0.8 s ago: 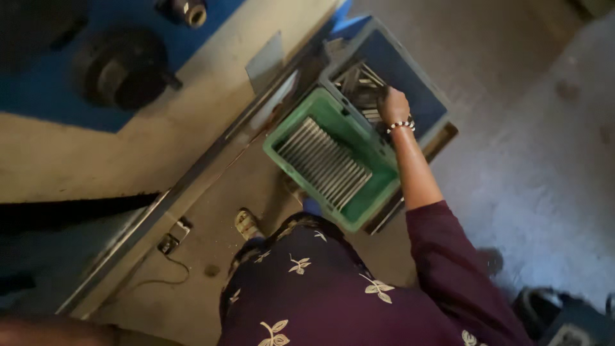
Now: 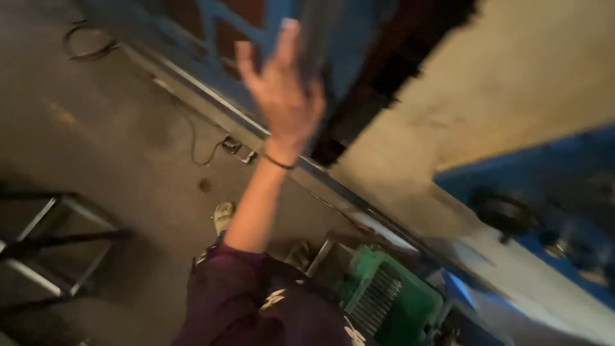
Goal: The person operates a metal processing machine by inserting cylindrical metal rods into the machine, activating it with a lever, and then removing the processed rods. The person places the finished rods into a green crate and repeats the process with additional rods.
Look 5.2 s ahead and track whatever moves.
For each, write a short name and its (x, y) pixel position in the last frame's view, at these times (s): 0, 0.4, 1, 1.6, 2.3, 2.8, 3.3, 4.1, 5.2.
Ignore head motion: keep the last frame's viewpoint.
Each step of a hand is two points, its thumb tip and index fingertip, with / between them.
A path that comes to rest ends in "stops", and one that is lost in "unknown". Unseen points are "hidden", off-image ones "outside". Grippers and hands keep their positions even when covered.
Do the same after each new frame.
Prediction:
blue sliding machine door with steel handle: (255, 53) (283, 24) (262, 8) (258, 21) outside outside outside outside outside
cylindrical metal rod: hidden hidden (335, 237) (326, 204) (286, 80) hidden hidden hidden hidden
left hand: (304, 63)/(285, 29) (360, 109)/(361, 66) (346, 141)/(370, 109) (282, 134)/(309, 116) outside outside outside outside outside
right hand: (450, 283)/(448, 287) (419, 244)/(414, 239) (342, 232)/(344, 227) (338, 206)/(345, 197) (308, 44)/(301, 35) outside outside outside outside

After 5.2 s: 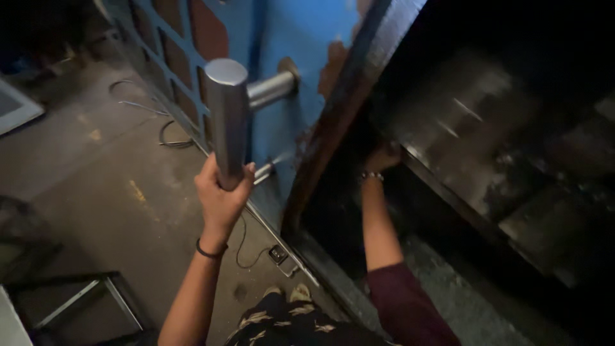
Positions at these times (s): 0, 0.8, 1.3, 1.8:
blue sliding machine door with steel handle: (226, 91) (241, 134) hidden hidden
cylindrical metal rod: hidden (454, 326) outside outside
left hand: (251, 166)/(239, 156) (256, 124)/(229, 99) unknown
right hand: (392, 127)/(393, 122) (457, 325)/(434, 312) outside outside

